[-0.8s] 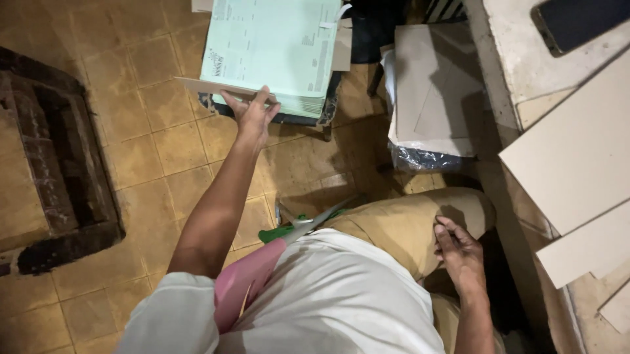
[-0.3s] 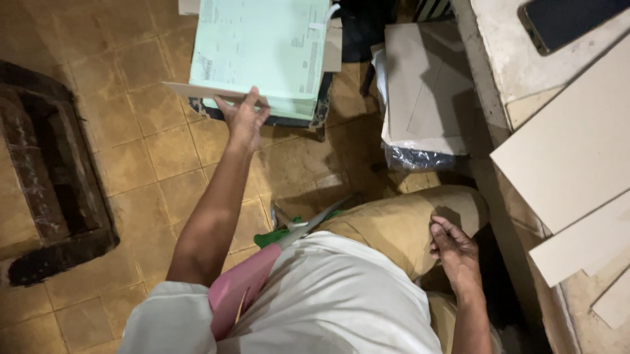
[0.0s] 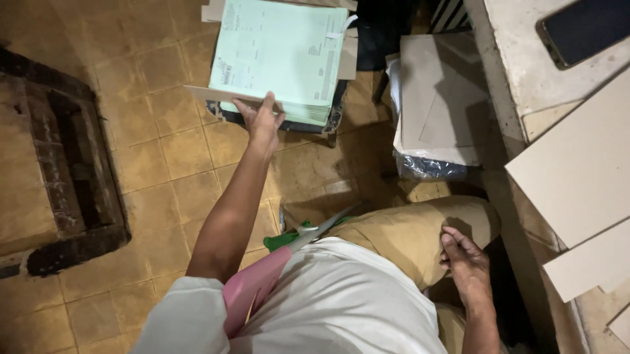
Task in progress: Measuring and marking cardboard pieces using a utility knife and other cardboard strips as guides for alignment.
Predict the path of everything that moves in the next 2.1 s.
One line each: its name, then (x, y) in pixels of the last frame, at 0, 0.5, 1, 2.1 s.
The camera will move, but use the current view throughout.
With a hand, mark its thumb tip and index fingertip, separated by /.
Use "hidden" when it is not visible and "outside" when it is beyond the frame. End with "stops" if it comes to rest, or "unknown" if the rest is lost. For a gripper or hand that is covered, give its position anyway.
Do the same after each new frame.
left hand: (272, 94)/(231, 100) (245, 90)/(220, 98) (225, 85)/(234, 98) unknown
right hand: (444, 237)/(443, 228) (443, 238)/(442, 227) (445, 236)/(443, 228) (490, 274)/(487, 230)

